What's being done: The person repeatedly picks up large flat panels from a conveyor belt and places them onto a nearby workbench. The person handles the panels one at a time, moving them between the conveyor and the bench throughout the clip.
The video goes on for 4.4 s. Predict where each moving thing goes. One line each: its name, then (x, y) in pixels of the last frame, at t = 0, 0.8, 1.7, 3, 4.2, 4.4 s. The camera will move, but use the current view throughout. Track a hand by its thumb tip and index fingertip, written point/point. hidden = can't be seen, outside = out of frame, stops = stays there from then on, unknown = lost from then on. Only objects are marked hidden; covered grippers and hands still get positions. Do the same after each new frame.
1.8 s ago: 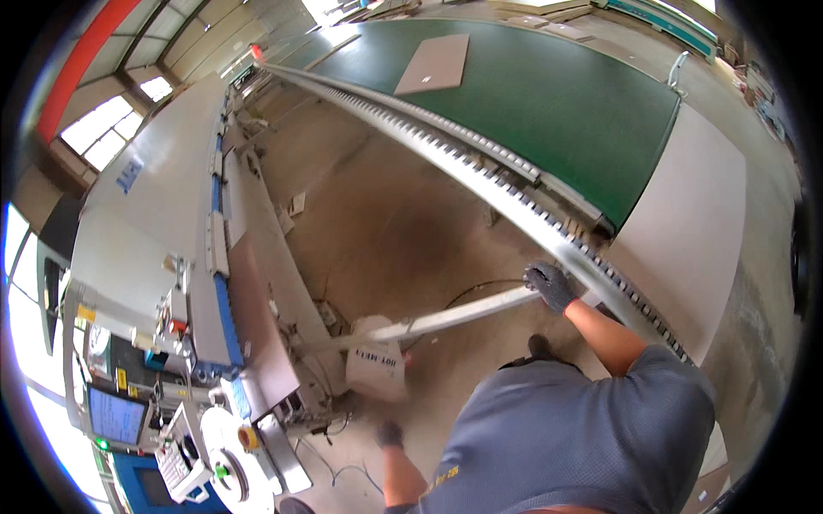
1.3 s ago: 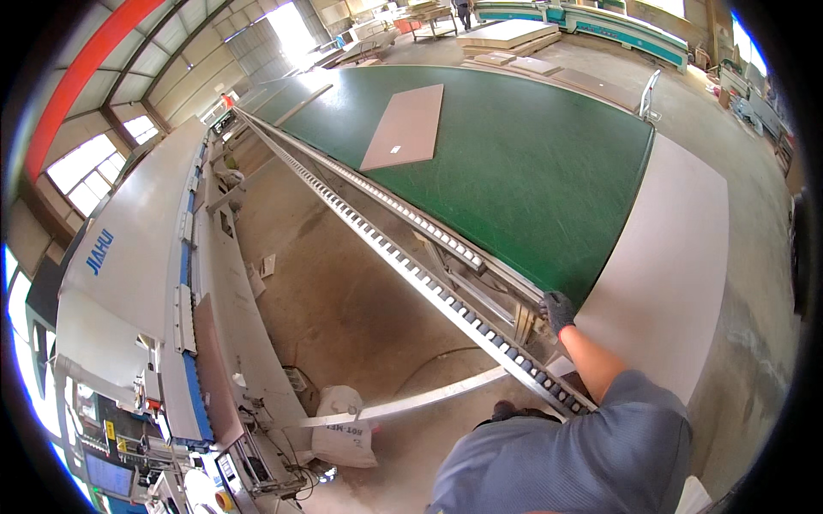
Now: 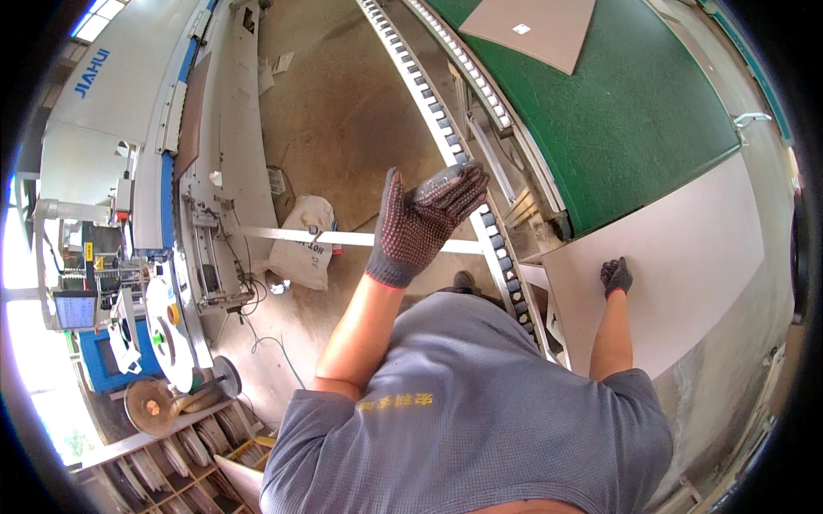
wide brown panel with white label: (538, 18) (538, 18) (645, 106) (276, 171) (201, 444) (200, 445)
left hand: (392, 169)/(462, 169) (447, 182)/(444, 172) (423, 192)/(437, 209) (217, 310)/(219, 280) (363, 479)/(364, 489) (386, 469)/(387, 481)
right hand: (623, 257)/(614, 263) (615, 240)/(608, 243) (659, 226)/(652, 216) (442, 147)/(473, 104) (229, 425)/(234, 409) (256, 435)/(259, 422)

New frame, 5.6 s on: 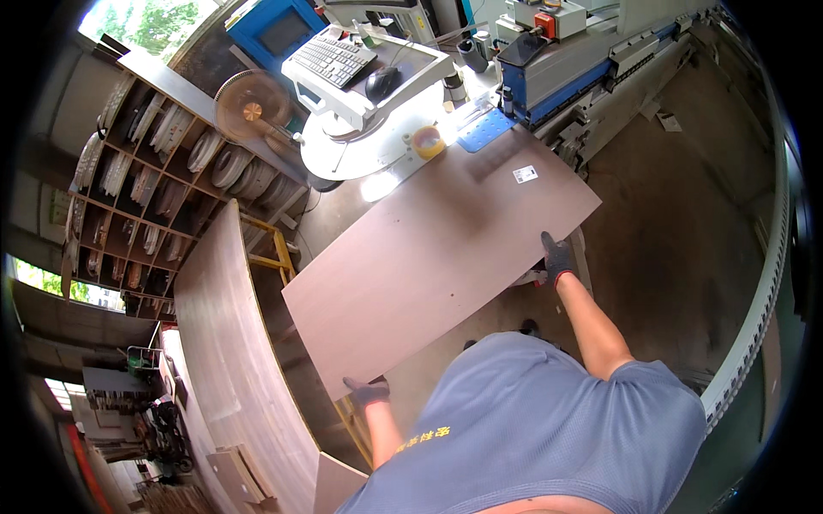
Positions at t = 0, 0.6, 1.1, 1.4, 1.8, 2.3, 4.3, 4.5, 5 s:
wide brown panel with white label: (431, 257) (480, 221) (486, 210) (512, 188) (539, 167) (661, 92) stops
narrow brown panel with white label: (694, 511) (694, 511) (694, 511) (694, 511) (694, 511) (694, 511) outside (679, 506) (330, 250)
left hand: (342, 379)/(352, 362) (405, 339)/(423, 343) (430, 322)/(430, 331) (463, 301)/(458, 307) (495, 262)/(487, 272) (518, 248)/(528, 248) (602, 446)/(609, 433) (567, 412)/(575, 396) (387, 292)/(378, 271)
right hand: (541, 236)/(542, 234) (572, 207)/(570, 207) (502, 326)/(505, 317) (566, 420)/(572, 412) (527, 447)/(530, 444) (629, 497)/(630, 492) outside/(689, 508) (697, 488)/(711, 468) (543, 302)/(559, 298)

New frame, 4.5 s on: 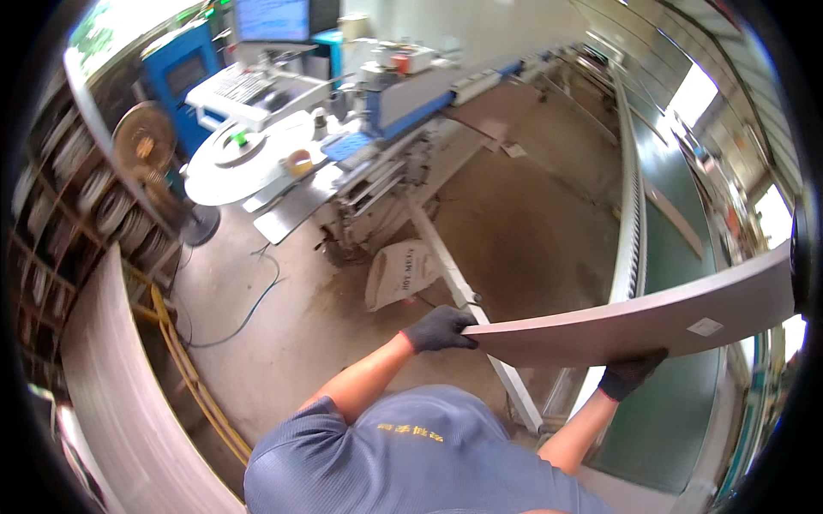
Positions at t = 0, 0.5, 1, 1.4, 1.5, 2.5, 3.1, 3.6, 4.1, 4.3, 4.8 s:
narrow brown panel with white label: (643, 328) (237, 199) (235, 328) (242, 323) (243, 327) (260, 254) (287, 218) (300, 202) (316, 184) (315, 184) (348, 169)
left hand: (477, 346)/(477, 331) (276, 270)/(266, 254) (223, 497)/(216, 503) outside outside (185, 417)/(187, 412) (197, 353)/(204, 342) (229, 315)/(245, 315) (267, 265)/(283, 260) (288, 246)/(299, 240) (311, 206)/(332, 202)
right hand: (655, 347)/(654, 332) (412, 224)/(426, 229) (221, 307)/(238, 296) (232, 393)/(202, 381) (251, 409)/(214, 396) (315, 245)/(339, 226) (342, 214)/(368, 198) (387, 196)/(387, 168) (297, 272)/(282, 251) (340, 293)/(333, 269) (552, 405)/(566, 400)

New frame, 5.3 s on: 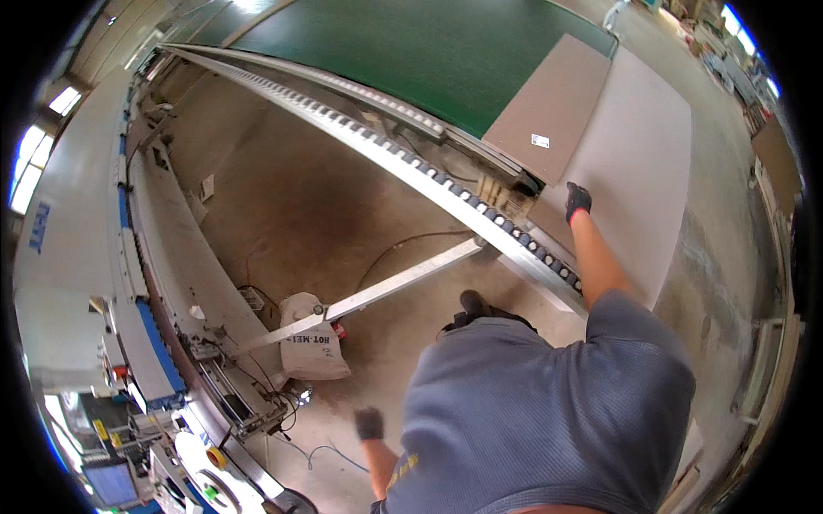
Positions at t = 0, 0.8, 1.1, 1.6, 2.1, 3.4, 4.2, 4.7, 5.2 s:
long brown panel with white label: (553, 109) (537, 165) (511, 168) (441, 127) (285, 242) (369, 498) (307, 494) (283, 480) (285, 471)
left hand: (370, 420)/(368, 418) (479, 174)/(473, 165) (466, 197)/(456, 180) (350, 307)/(332, 292) (297, 403)/(278, 387) outside outside outside outside/(378, 513)
right hand: (564, 184)/(566, 187) (549, 204)/(533, 202) (585, 168)/(560, 163) (518, 90)/(507, 67) (294, 191)/(280, 191) outside (262, 439)/(256, 409) (235, 413)/(231, 385) (205, 376)/(190, 353)

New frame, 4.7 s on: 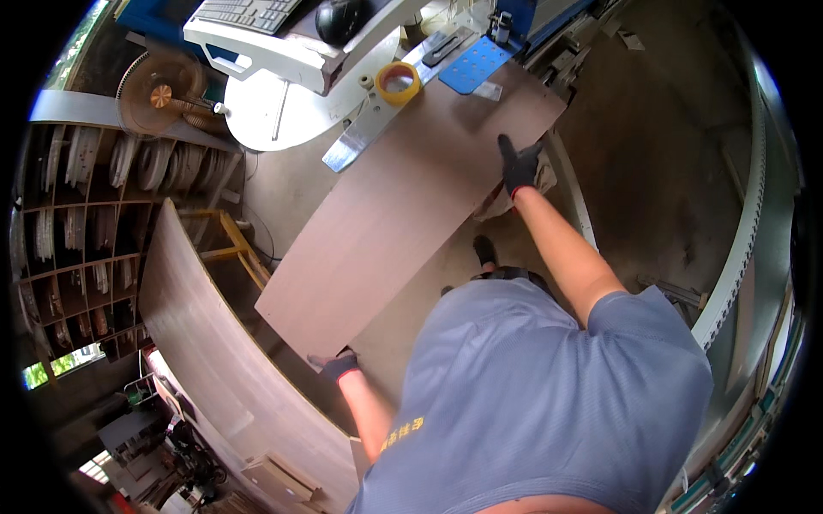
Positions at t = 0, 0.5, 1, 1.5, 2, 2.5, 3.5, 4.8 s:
long brown panel with white label: (405, 206) (414, 204) (436, 181) (479, 135) (537, 81) (537, 81) hidden hidden
long brown panel with corner label: (684, 422) (684, 422) (684, 422) (684, 422) (684, 422) (684, 422) (641, 442) (433, 272)
left hand: (307, 349)/(313, 332) (340, 323)/(357, 316) (352, 281)/(386, 266) (399, 208)/(431, 207) (449, 175)/(467, 169) (591, 322)/(591, 327) (655, 420)/(658, 414) (280, 295)/(288, 259)
right hand: (501, 138)/(533, 133) (536, 88)/(569, 76) (372, 295)/(359, 258) (554, 317)/(558, 301) (640, 420)/(639, 417) (623, 432)/(619, 424) (619, 469)/(627, 454) (606, 275)/(610, 262)

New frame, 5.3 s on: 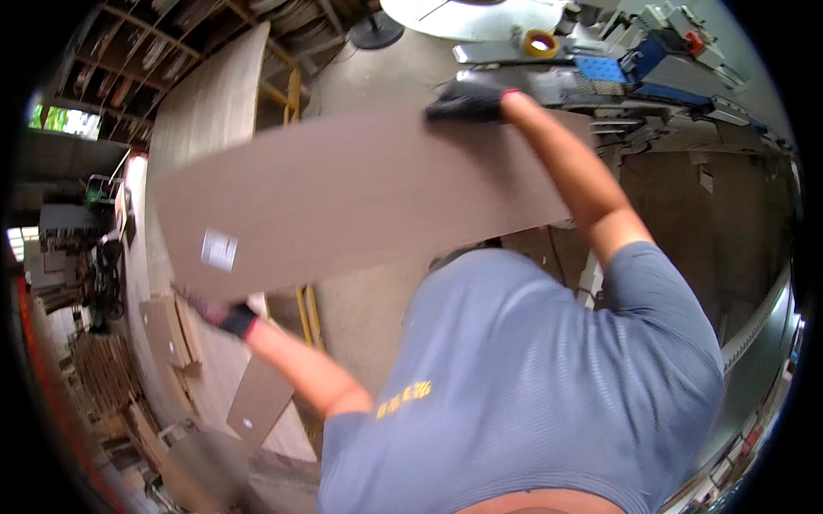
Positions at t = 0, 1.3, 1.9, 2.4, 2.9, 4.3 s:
long brown panel with corner label: (366, 193) (378, 163) (438, 119) (462, 128) (495, 122) (756, 254)
long brown panel with white label: (707, 483) (707, 483) (707, 483) hidden hidden outside
left hand: (211, 270)/(196, 269) (250, 269)/(245, 262) (263, 203)/(268, 194) (291, 201)/(307, 197) (370, 168)/(383, 185) (483, 276)/(486, 284)
right hand: (429, 118)/(447, 119) (478, 171)/(466, 141) (512, 135)/(543, 149) (583, 136)/(619, 165) (540, 113)/(570, 103) (454, 491)/(442, 498)

